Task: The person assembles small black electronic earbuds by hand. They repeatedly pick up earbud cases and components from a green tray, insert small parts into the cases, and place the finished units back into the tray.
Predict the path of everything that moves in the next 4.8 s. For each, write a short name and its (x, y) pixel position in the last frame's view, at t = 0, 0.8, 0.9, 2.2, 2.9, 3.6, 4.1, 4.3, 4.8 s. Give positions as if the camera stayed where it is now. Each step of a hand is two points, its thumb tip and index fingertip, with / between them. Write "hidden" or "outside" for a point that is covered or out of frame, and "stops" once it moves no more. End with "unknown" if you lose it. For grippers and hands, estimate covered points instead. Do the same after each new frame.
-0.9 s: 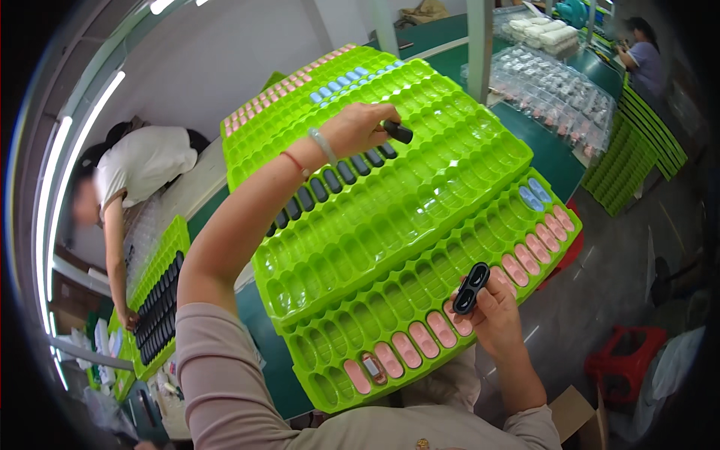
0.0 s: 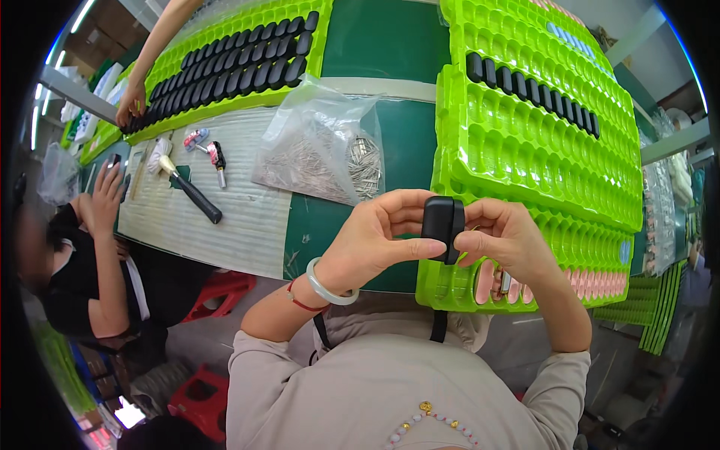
black earbud case shell: (438, 226) (429, 235) (429, 234) (408, 193) (390, 4) (387, 12) (400, 9) (400, 9) hidden
black earbud case insert: (456, 231) (449, 234) (448, 232) (428, 180) (396, 2) (392, 10) (410, 13) (410, 13) hidden
left hand: (442, 247)/(438, 200) (440, 238)/(444, 217) (439, 238)/(442, 217) (413, 186)/(421, 167) (329, 203)/(326, 193) (264, 180)/(257, 172) (266, 180)/(257, 168) (265, 167)/(258, 159) (266, 162)/(259, 152)
right hand: (459, 238)/(453, 224) (455, 241)/(456, 228) (454, 242)/(455, 230) (464, 216)/(467, 178) (400, 17)/(401, 9) (389, 19)/(393, 14) (445, 79)/(450, 67) (613, 171)/(617, 169) (615, 242)/(619, 241)

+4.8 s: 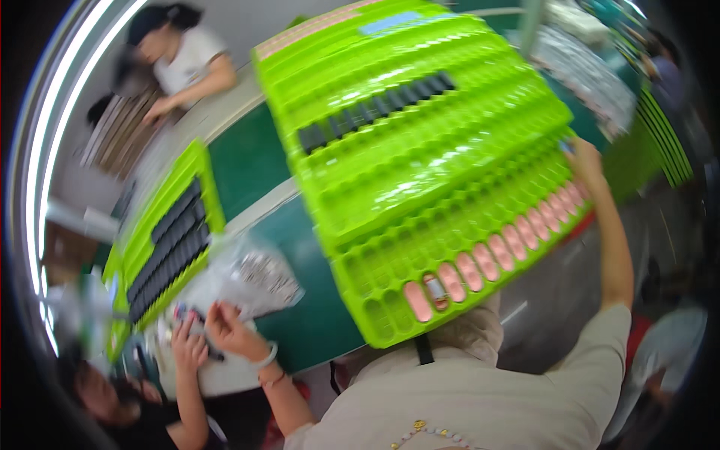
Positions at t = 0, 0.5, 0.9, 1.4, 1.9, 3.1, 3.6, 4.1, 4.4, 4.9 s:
light blue earbud case insert: hidden hidden hidden hidden hidden (353, 209) (337, 211) stops
light blue earbud case insert: hidden hidden hidden hidden hidden (368, 230) (364, 214) (377, 248) (371, 258) (378, 258)
left hand: (223, 305)/(217, 301) (242, 302)/(235, 301) (242, 301)/(225, 299) (230, 318)/(207, 314) (230, 326)/(207, 328) (291, 310)/(278, 301) (284, 294)/(274, 287) (232, 303)/(222, 304) (287, 286)/(282, 282) (275, 267)/(277, 267)
right hand: (566, 149)/(570, 144) (573, 140)/(574, 135) (580, 139)/(577, 132) (598, 124)/(593, 114) (502, 126)/(500, 113) (396, 229)/(374, 227) (385, 212)/(367, 215) (392, 246)/(375, 245) (390, 255)/(371, 257) unknown

